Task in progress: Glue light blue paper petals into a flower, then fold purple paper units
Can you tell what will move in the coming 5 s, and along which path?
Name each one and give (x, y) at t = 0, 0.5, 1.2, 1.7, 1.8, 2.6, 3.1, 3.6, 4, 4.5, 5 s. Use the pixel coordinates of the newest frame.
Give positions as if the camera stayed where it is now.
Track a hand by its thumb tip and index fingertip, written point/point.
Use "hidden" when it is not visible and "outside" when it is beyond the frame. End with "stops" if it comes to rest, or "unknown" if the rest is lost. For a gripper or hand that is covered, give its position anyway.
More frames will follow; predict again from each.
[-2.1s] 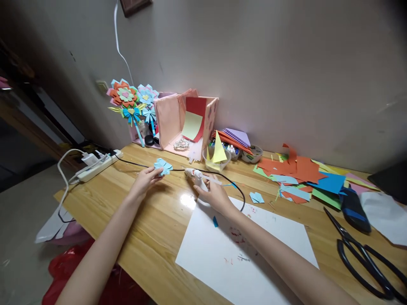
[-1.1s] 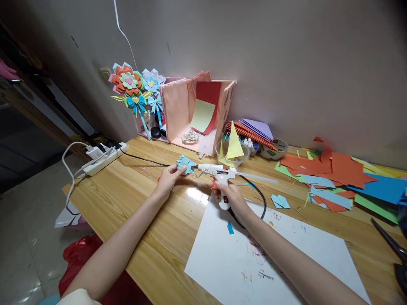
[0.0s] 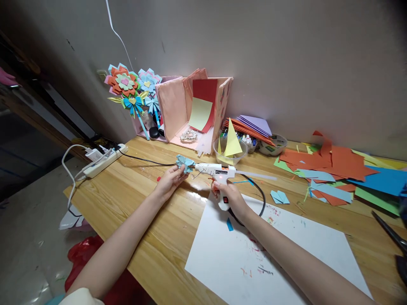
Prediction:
light blue paper flower: (186, 164) (185, 163) (185, 164) (185, 163) (185, 163) (170, 159) (157, 154) (179, 171) (214, 193) (255, 203) (250, 194)
white hot glue gun: (220, 174) (218, 175) (218, 175) (218, 175) (218, 175) (216, 167) (186, 160) stops
left hand: (186, 166)/(187, 166) (186, 166)/(188, 167) (186, 167)/(187, 168) (186, 167)/(186, 168) (185, 167)/(186, 168) (174, 162)/(172, 164) (161, 156)/(159, 156) (182, 173)/(181, 174) (216, 197)/(219, 195) (247, 199)/(258, 194) (244, 188)/(241, 182)
right hand: (215, 181)/(216, 193) (213, 183)/(216, 192) (213, 183)/(216, 192) (213, 183)/(212, 189) (213, 183)/(212, 189) (213, 174)/(208, 177) (183, 165)/(185, 162) (207, 177)/(205, 173) (241, 196)/(236, 197) (265, 193)/(263, 202) (262, 194)/(261, 202)

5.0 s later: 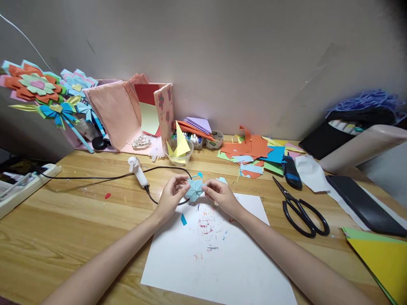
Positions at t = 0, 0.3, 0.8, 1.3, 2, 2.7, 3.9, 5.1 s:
light blue folded paper petal: (222, 180) (222, 180) (220, 181) (205, 183) (200, 187) hidden hidden hidden
left hand: (189, 185)/(188, 179) (195, 193)/(191, 194) (192, 187)/(189, 189) (188, 182)/(187, 184) (191, 186)/(189, 189) (192, 188)/(187, 194) (193, 188)/(194, 189) (194, 189)/(192, 188)
right hand: (203, 186)/(204, 193) (201, 191)/(202, 196) (218, 181)/(220, 177) (207, 182)/(208, 183) (201, 187)/(207, 191) (200, 186)/(205, 191) (196, 191)/(198, 187) (197, 196)/(199, 193)

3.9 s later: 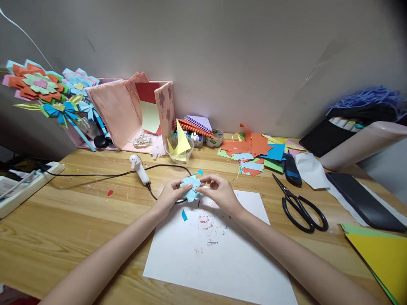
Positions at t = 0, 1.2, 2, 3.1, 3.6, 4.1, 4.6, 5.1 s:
light blue paper flower: (191, 187) (190, 187) (191, 183) (192, 188) (193, 189) (185, 206) (107, 203) (117, 172)
white hot glue gun: (139, 169) (139, 169) (139, 169) (139, 169) (139, 169) (139, 169) (139, 169) (152, 167)
left hand: (193, 184)/(195, 186) (194, 185)/(193, 185) (192, 183)/(189, 183) (195, 189)/(191, 185) (186, 181)/(191, 186) (189, 198)/(188, 205) (108, 200)/(110, 196) (117, 169)/(119, 170)
right hand: (196, 187)/(199, 184) (197, 192)/(200, 189) (197, 187)/(201, 182) (200, 187)/(200, 185) (204, 196)/(197, 197) (198, 202)/(191, 207) (150, 183)/(156, 171) (146, 175)/(146, 177)

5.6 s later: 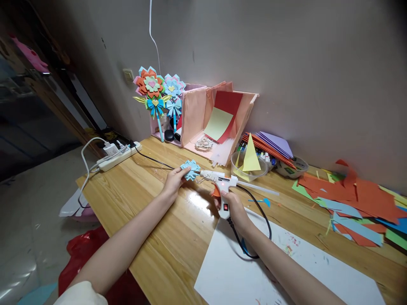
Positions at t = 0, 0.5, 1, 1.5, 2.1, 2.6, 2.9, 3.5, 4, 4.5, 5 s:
light blue paper flower: (191, 169) (191, 170) (192, 170) (193, 171) (192, 171) (191, 172) (190, 172) (208, 184) (212, 189) (206, 185) (194, 173)
white hot glue gun: (223, 183) (223, 182) (223, 182) (226, 182) (225, 182) (225, 183) (226, 182) (237, 178) (238, 178) (238, 178) (234, 180)
left hand: (193, 167)/(192, 168) (193, 168)/(193, 169) (191, 168)/(192, 167) (193, 169)/(194, 168) (194, 169)/(194, 170) (195, 170)/(192, 171) (195, 170)/(191, 170) (209, 181)/(209, 181) (216, 187)/(213, 188) (209, 184)/(208, 184) (196, 170)/(193, 174)
right hand: (221, 189)/(212, 202) (223, 188)/(211, 195) (223, 189)/(213, 195) (225, 189)/(217, 199) (224, 189)/(219, 201) (223, 190)/(217, 201) (224, 190)/(220, 200) (221, 187)/(222, 186) (221, 189)/(224, 188) (223, 186)/(224, 186) (224, 187)/(220, 190)

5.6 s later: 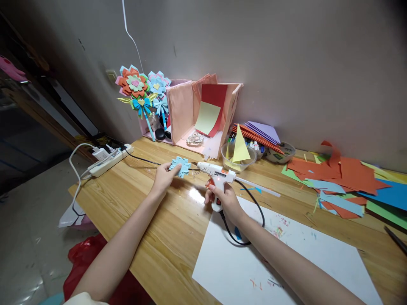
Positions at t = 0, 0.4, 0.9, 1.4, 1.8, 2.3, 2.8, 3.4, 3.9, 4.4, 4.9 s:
left hand: (183, 164)/(182, 168) (182, 163)/(181, 166) (183, 164)/(182, 165) (184, 166)/(183, 167) (185, 165)/(185, 166) (183, 163)/(181, 163) (181, 162)/(177, 160) (183, 164)/(178, 164) (182, 163)/(178, 162) (182, 164)/(178, 162) (180, 164)/(178, 159)
right hand: (210, 184)/(207, 187) (214, 180)/(211, 184) (207, 184)/(205, 189) (213, 182)/(209, 185) (209, 185)/(206, 188) (207, 187)/(204, 192) (207, 187)/(203, 190) (215, 181)/(210, 186) (211, 184)/(207, 189) (213, 182)/(209, 188) (217, 179)/(212, 184)

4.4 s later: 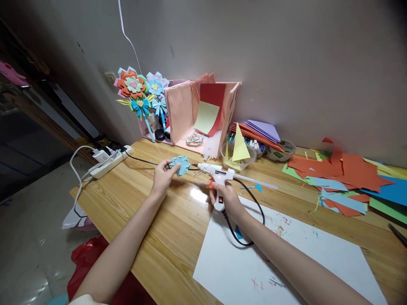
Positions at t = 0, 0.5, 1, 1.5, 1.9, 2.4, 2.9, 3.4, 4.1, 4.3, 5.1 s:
white hot glue gun: (219, 175) (223, 172) (218, 177) (224, 176) (229, 173) (228, 173) (212, 181) (214, 178) stops
left hand: (182, 164)/(178, 163) (179, 164)/(177, 159) (179, 162)/(179, 160) (184, 170)/(188, 168) (177, 167)/(181, 167) (179, 168)/(184, 162) (181, 166)/(176, 161) (176, 162)/(171, 159) stops
right hand: (212, 182)/(208, 188) (217, 179)/(211, 184) (212, 184)/(207, 188) (217, 184)/(209, 187) (224, 178)/(216, 180) (222, 178)/(216, 181) (206, 188)/(202, 193) (208, 187)/(204, 191) stops

